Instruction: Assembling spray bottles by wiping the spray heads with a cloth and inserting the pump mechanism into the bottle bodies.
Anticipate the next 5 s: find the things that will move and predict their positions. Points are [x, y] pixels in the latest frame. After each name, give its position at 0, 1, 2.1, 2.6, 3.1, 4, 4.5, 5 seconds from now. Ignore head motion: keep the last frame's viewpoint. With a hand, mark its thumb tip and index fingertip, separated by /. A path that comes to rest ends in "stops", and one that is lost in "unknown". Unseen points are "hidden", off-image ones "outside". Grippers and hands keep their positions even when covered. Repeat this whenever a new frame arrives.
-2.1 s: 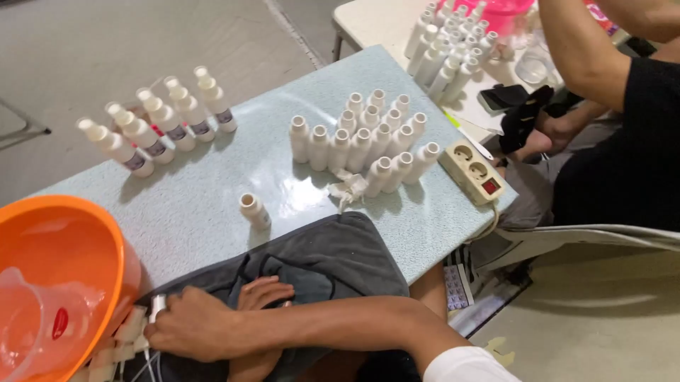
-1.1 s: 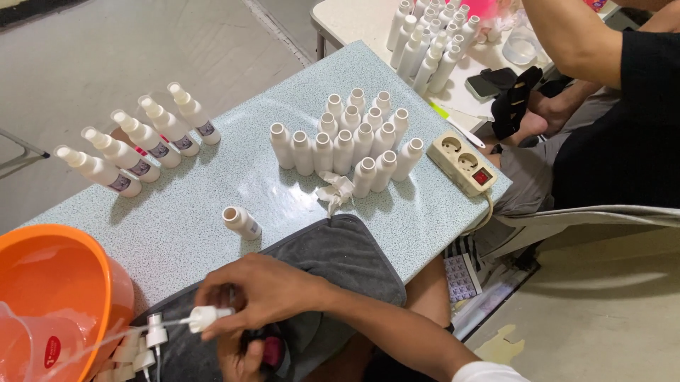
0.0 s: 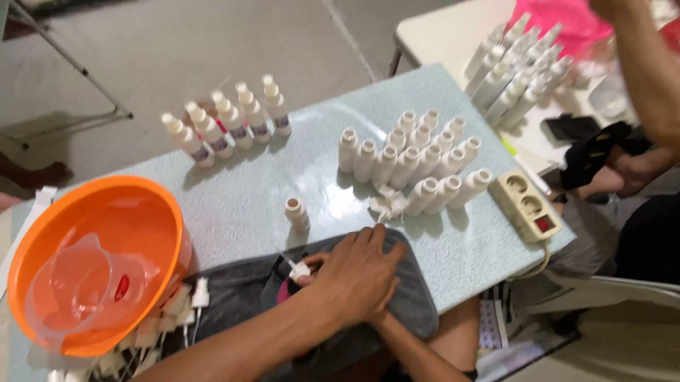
white spray pump head with dip tube: [300, 271] [297, 273] hidden [318, 276] [318, 278] [315, 284] [312, 291] [315, 286]
crumpled white tissue: [389, 203] [410, 242] [308, 258] [302, 258] [300, 263] [295, 273] [235, 261] [130, 273]
left hand: [386, 280]/[396, 247] [404, 279]/[391, 256] [309, 281]/[291, 267] [314, 273]/[305, 259] [311, 276]/[311, 278] [301, 276]/[314, 258] [253, 261]/[265, 247] [157, 268]/[175, 252]
right hand: [318, 255]/[307, 247] [326, 273]/[319, 259] [312, 287]/[309, 274] [316, 286]/[311, 269] [314, 289]/[311, 274] [313, 288]/[310, 301] [306, 291]/[309, 312] [310, 287]/[305, 301]

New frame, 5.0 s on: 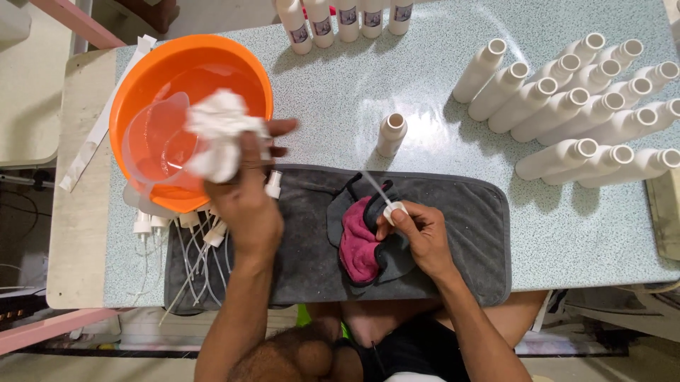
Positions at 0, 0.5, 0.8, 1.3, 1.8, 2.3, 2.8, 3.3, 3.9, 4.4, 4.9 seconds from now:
white spray pump head with dip tube: [395, 212] [408, 209] [399, 211] [401, 205] [405, 205] [408, 219] [401, 212] [390, 201] [380, 200] [386, 203] [392, 198]
crumpled white tissue: [223, 133] [356, 194] [376, 189] [394, 189] [398, 196] [392, 198] [379, 187] [370, 181] [389, 206] [355, 199] [381, 227]
left hand: [251, 136]/[269, 126] [355, 202]/[351, 203] [379, 203]/[382, 194] [394, 206]/[392, 208] [410, 218]/[395, 223] [407, 217]/[392, 216] [390, 207]/[383, 205] [376, 202]/[374, 189] [407, 222]/[388, 198] [374, 192]/[388, 195] [375, 228]/[387, 206]
right hand: [391, 211]/[378, 223] [395, 226]/[391, 197] [392, 227]/[387, 205] [394, 208]/[391, 196] [411, 206]/[396, 227] [415, 204]/[403, 224] [411, 205]/[385, 221] [386, 211]/[387, 199] [391, 216]/[405, 210] [384, 212]/[395, 200] [385, 218]/[404, 197]

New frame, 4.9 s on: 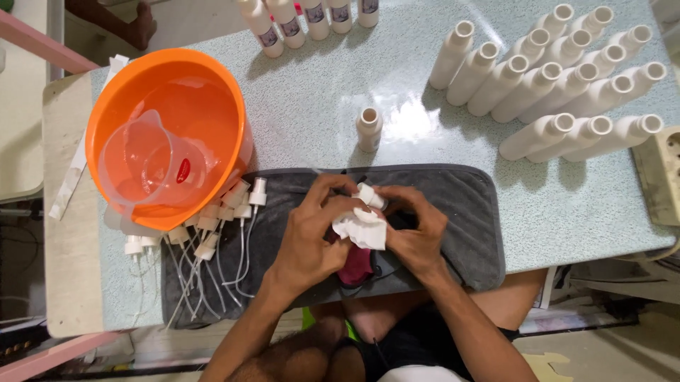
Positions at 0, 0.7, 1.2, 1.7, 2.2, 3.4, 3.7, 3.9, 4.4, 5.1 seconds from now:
white spray pump head with dip tube: [369, 196] [346, 195] [363, 209] [363, 213] [351, 207] [356, 211] [350, 204] [351, 211] [351, 216] [353, 216]
crumpled white tissue: [360, 227] [360, 211] [342, 215] [342, 216] [329, 211] [337, 208] [334, 207] [335, 209] [325, 228] [307, 224]
left hand: [354, 229]/[363, 206] [344, 220]/[363, 184] [337, 220]/[353, 194] [338, 223]/[354, 196] [333, 218]/[338, 192] [331, 222]/[347, 197] [328, 219]/[340, 192] [327, 222]/[339, 194] [338, 221]/[342, 200] [329, 212]/[335, 190]

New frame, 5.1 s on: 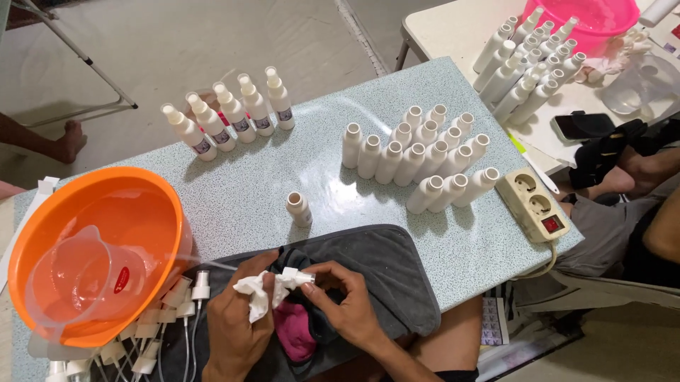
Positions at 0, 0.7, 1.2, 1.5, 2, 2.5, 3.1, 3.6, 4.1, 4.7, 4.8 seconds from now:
white spray pump head with dip tube: [296, 279] [303, 283] [304, 274] [307, 274] [314, 293] [298, 287] [303, 294] [283, 296] [290, 299] [291, 300] [285, 294]
crumpled white tissue: [255, 294] [272, 290] [265, 288] [280, 292] [251, 290] [257, 294] [285, 287] [270, 279] [285, 279] [285, 281] [269, 281]
left hand: [273, 278]/[276, 259] [287, 290]/[292, 270] [253, 307]/[272, 257] [286, 297]/[286, 259] [254, 292]/[255, 257] [255, 292]/[269, 276] [297, 286]/[305, 268] [278, 279]/[294, 271] [294, 281]/[315, 277] [292, 284]/[314, 279] [280, 284]/[287, 281]
right hand: [304, 284]/[301, 274] [290, 293]/[295, 274] [298, 282]/[299, 262] [301, 285]/[300, 262] [300, 304]/[301, 286] [297, 308]/[295, 256] [291, 308]/[301, 266] [280, 335]/[304, 272] outside [317, 225]/[307, 203] [296, 282]/[290, 268]

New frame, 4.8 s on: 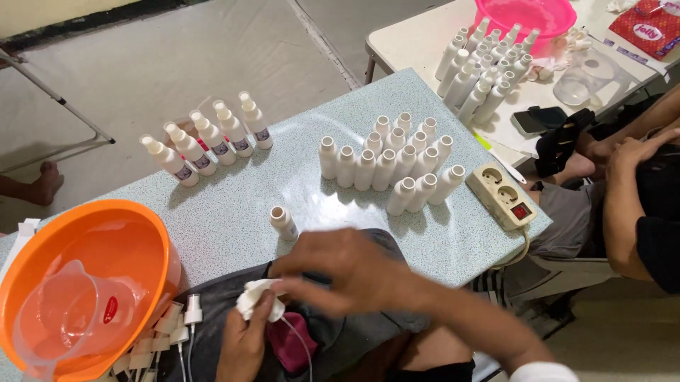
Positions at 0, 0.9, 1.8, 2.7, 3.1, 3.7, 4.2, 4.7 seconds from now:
white spray pump head with dip tube: [274, 309] [265, 310] [270, 319] [266, 305] [271, 297] [272, 282] [273, 279] [277, 278]
crumpled white tissue: [257, 298] [248, 301] [256, 301] [252, 293] [247, 293] [272, 286] [280, 299] [279, 308]
left hand: [268, 299]/[275, 297] [249, 299]/[246, 264] [265, 297]/[288, 291] [261, 288]/[284, 271] [253, 292]/[275, 270] [276, 296]/[256, 268] [272, 297]/[262, 286] [280, 309]/[273, 295]
right hand: [277, 288]/[271, 276] [261, 315]/[246, 313] [272, 315]/[262, 333] [266, 302]/[260, 321] [277, 285]/[265, 313] [278, 286]/[265, 300] [287, 279]/[274, 319] [286, 277]/[283, 312]

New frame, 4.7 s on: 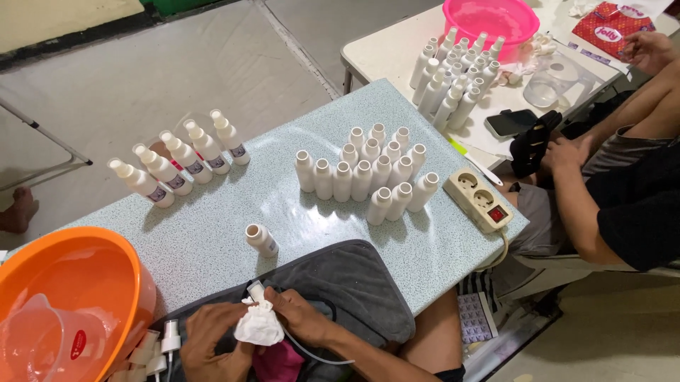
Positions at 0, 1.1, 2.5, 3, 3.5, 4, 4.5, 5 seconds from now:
crumpled white tissue: [258, 325] [258, 330] [237, 320] [243, 325] [252, 315] [250, 321] [252, 323] [245, 324]
left hand: [259, 325]/[252, 311] [257, 317]/[264, 307] [248, 317]/[247, 307] [257, 321]/[253, 312] [249, 325]/[256, 303] [268, 321]/[259, 306] [263, 321]/[258, 314] [255, 313]/[247, 316]
right hand: [267, 291]/[265, 328] [268, 291]/[271, 327] [259, 308]/[251, 349] [260, 308]/[276, 335] [266, 304]/[274, 326] [269, 300]/[267, 336] [272, 298]/[252, 343] [262, 305]/[264, 336]

